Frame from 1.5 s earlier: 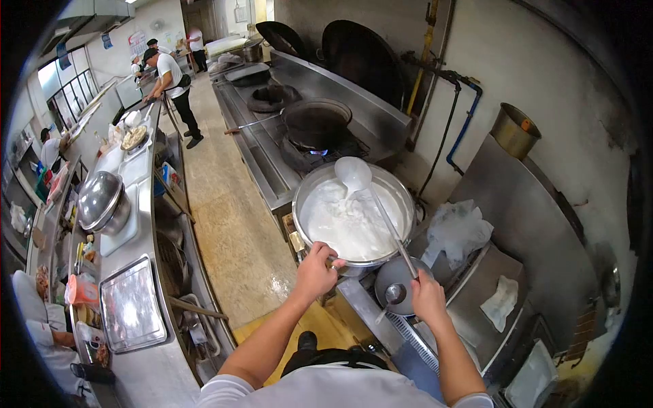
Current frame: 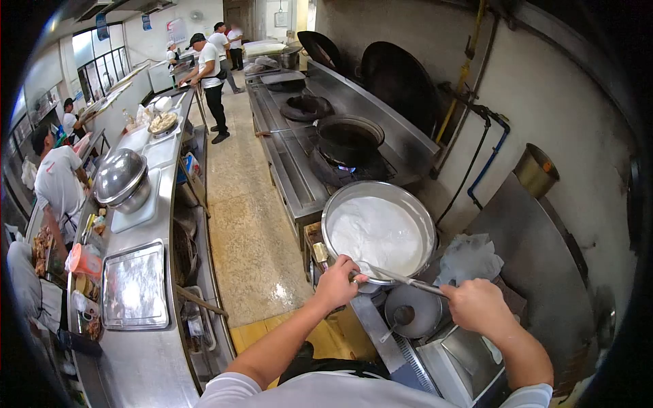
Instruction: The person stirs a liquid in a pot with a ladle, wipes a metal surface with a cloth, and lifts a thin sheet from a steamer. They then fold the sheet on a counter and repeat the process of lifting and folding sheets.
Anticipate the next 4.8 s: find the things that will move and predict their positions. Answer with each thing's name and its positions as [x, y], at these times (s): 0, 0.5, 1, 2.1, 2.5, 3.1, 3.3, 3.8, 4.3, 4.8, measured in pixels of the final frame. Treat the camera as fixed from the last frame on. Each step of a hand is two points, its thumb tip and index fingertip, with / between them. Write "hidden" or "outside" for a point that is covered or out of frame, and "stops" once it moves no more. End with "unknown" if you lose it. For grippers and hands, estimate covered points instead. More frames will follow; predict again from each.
long-handled metal ladle: [396, 276] [385, 260] [417, 255] [411, 260] [402, 272] [418, 259] [414, 267] [402, 251] [399, 272] [413, 258]
right hand: [455, 306]/[451, 294] [417, 294]/[415, 278] [439, 276]/[438, 272] [427, 279]/[428, 278] [427, 279]/[430, 282] [440, 280]/[440, 278] [442, 278]/[445, 280] [420, 281]/[423, 271] [420, 285]/[431, 290] [432, 278]/[434, 280]

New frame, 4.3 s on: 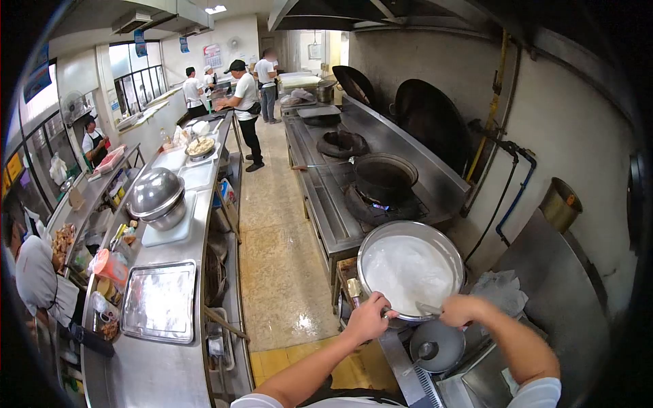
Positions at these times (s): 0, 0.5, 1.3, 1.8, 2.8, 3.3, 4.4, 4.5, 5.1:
long-handled metal ladle: [428, 309] [442, 296] [419, 302] [423, 289] [422, 290] [430, 315] [448, 304] [443, 306] [421, 300]
right hand: [447, 321]/[457, 326] [458, 315]/[460, 316] [438, 330]/[439, 337] [437, 351]/[433, 343] [461, 342]/[465, 330] [486, 344]/[484, 336] [460, 309]/[468, 314] [456, 309]/[464, 314] [439, 330]/[433, 332]

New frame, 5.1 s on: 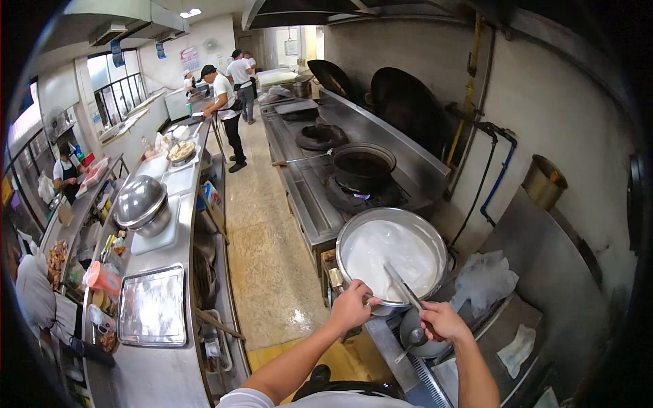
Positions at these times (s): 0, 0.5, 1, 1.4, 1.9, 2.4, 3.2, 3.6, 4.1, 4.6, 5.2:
long-handled metal ladle: [402, 286] [408, 274] [402, 267] [408, 285] [427, 298] stops
steel steamer lid: [506, 347] [506, 347] [506, 347] [506, 347] [506, 347] [505, 351] [543, 326] [381, 390] [179, 399] [171, 400] [157, 393]
small folded pale towel: [517, 352] [517, 352] [517, 352] [517, 352] [517, 352] [517, 347] [551, 342] outside [177, 398] [162, 397] [148, 388]
left hand: [379, 299]/[370, 295] [378, 300]/[370, 295] [376, 299]/[370, 292] [376, 301]/[371, 291] [452, 378]/[455, 373] [462, 402]/[463, 397] outside/[414, 406] outside outside outside outside
right hand: [422, 314]/[417, 317] [423, 340]/[424, 326] [426, 334]/[432, 316] [420, 316]/[426, 296] [487, 368]/[497, 359] [528, 340]/[529, 342] [557, 346]/[560, 344] outside [172, 403]/[170, 396] [153, 394]/[153, 389] [139, 387]/[137, 379]

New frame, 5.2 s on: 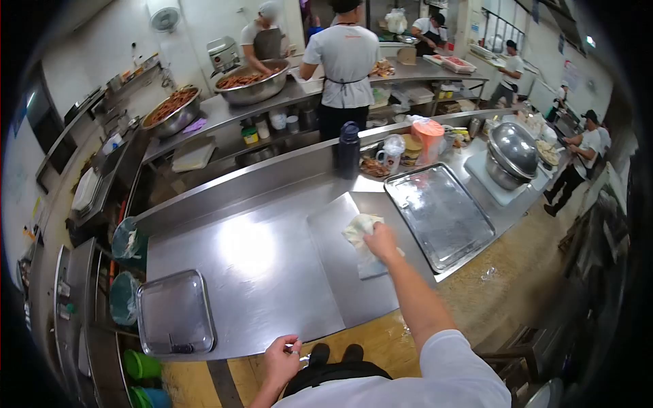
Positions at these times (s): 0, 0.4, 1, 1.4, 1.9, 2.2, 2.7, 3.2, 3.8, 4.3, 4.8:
left hand: [300, 343]/[296, 339] [322, 331]/[320, 327] [361, 393]/[368, 388] outside outside unknown
right hand: [366, 236]/[374, 230] [369, 282]/[377, 272] [364, 403]/[373, 401] outside outside unknown

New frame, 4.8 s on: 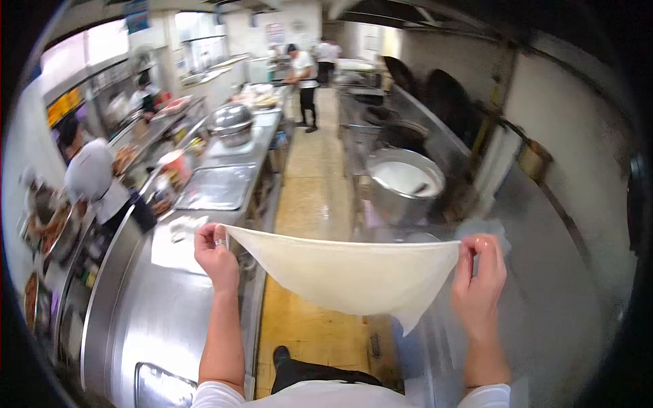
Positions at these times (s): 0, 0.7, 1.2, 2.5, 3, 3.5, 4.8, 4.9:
white steaming cloth with rice sheet: [347, 275] [132, 286] [101, 277] [180, 321] stops
left hand: [218, 224]/[218, 227] [60, 293]/[61, 293] [52, 303]/[53, 306] [147, 310]/[140, 310] [126, 336]/[121, 336] [145, 349]/[141, 347] [149, 342]/[148, 342] [149, 342]/[147, 342]
right hand: [465, 250]/[468, 244] [120, 198]/[120, 195] [105, 204]/[107, 202] [142, 306]/[143, 299] [139, 270]/[136, 267] [162, 270]/[160, 270] [140, 322]/[125, 309] [138, 322]/[122, 304]

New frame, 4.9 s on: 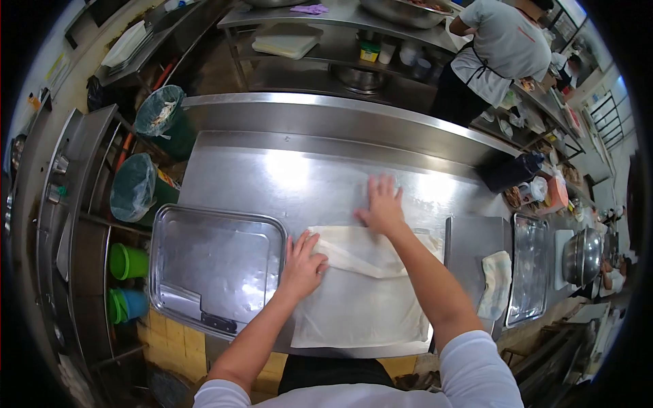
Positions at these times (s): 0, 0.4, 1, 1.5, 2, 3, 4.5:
white steaming cloth with rice sheet: [365, 288] [361, 287] [366, 286] [373, 285] [377, 289] [389, 324] outside
left hand: [324, 265]/[323, 262] [315, 258]/[313, 252] [328, 210]/[306, 187] [318, 233]/[314, 219] [316, 254]/[317, 253] [311, 300]/[310, 298] outside
right hand: [353, 215]/[374, 174] [334, 209]/[356, 169] [356, 257]/[362, 232] [356, 226]/[364, 207] [378, 254]/[383, 232] [431, 295]/[428, 286] outside

